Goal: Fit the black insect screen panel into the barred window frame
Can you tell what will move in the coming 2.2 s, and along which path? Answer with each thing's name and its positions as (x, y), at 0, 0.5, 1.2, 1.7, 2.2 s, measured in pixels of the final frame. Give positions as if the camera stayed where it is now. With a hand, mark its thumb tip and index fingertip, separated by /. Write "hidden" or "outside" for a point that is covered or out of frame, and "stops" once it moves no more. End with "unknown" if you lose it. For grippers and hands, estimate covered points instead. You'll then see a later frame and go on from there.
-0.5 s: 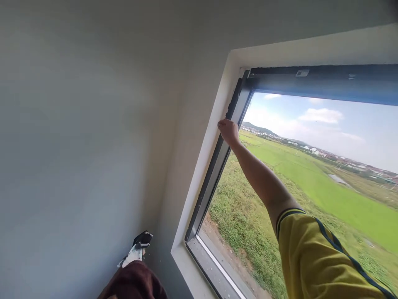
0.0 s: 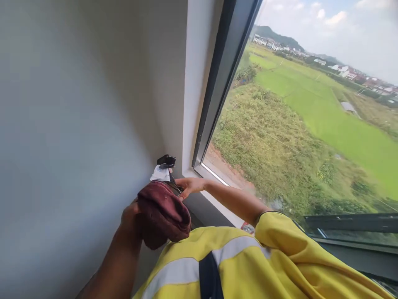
maroon cloth: (163, 214) (187, 196) (233, 209) (250, 222) (271, 237)
black and white protective tape strip: (164, 170) (201, 174) (253, 200) hidden hidden
long black and white protective tape strip: (176, 186) (216, 177) (257, 198) outside outside
left hand: (149, 203)/(151, 198) (189, 189)/(193, 184) (244, 204)/(244, 199) unknown
right hand: (178, 202)/(167, 191) (221, 178)/(221, 172) (251, 200)/(253, 198) outside outside

